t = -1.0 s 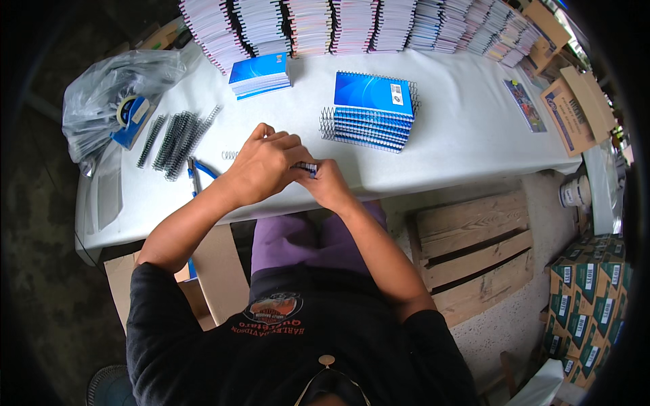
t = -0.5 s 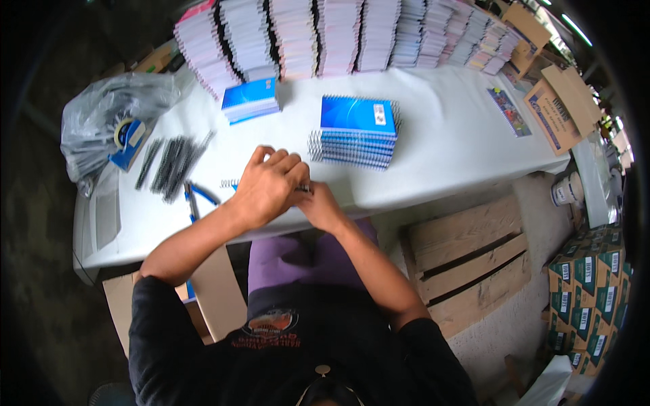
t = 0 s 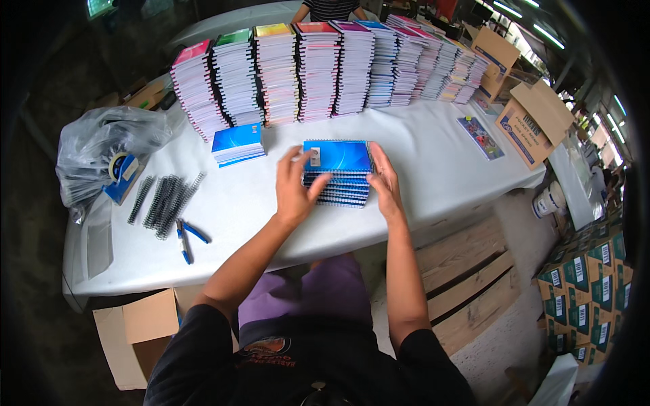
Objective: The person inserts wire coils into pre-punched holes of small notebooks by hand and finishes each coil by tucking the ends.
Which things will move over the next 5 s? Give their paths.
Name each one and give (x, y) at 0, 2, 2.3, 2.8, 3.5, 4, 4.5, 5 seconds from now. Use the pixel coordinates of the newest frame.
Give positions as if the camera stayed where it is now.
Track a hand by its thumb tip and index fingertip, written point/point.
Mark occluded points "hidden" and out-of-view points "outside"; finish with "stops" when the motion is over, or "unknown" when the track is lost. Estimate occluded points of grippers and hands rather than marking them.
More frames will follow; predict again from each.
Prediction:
small blue notebook: (237, 137) (282, 223) (278, 217) (282, 214) (279, 217) (275, 222) (274, 223) (264, 243)
black wire coil: hidden hidden (181, 182) (243, 205) (235, 202) (242, 210) (238, 210) (224, 222)
left hand: (321, 169)/(309, 153) (240, 224)/(247, 210) (184, 185)/(180, 183) (238, 203)/(238, 216) (243, 206)/(242, 197) (244, 215)/(240, 205) (240, 219)/(243, 203) (240, 251)/(199, 211)
right hand: (366, 170)/(367, 148) (290, 228)/(289, 216) (290, 220)/(285, 206) (292, 219)/(288, 205) (288, 221)/(283, 210) (279, 229)/(274, 217) (281, 229)/(274, 217) (269, 251)/(258, 233)

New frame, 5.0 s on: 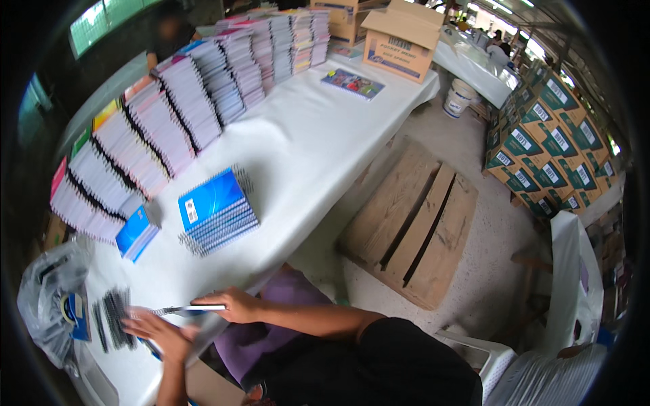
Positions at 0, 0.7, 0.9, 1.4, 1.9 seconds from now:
black wire coil: (160, 311) (149, 313) (152, 311) (158, 306) (178, 306)
left hand: (189, 325)/(137, 314) (218, 327)/(163, 307) (222, 317)/(164, 295) (241, 329)/(190, 298) (210, 300)/(203, 281)

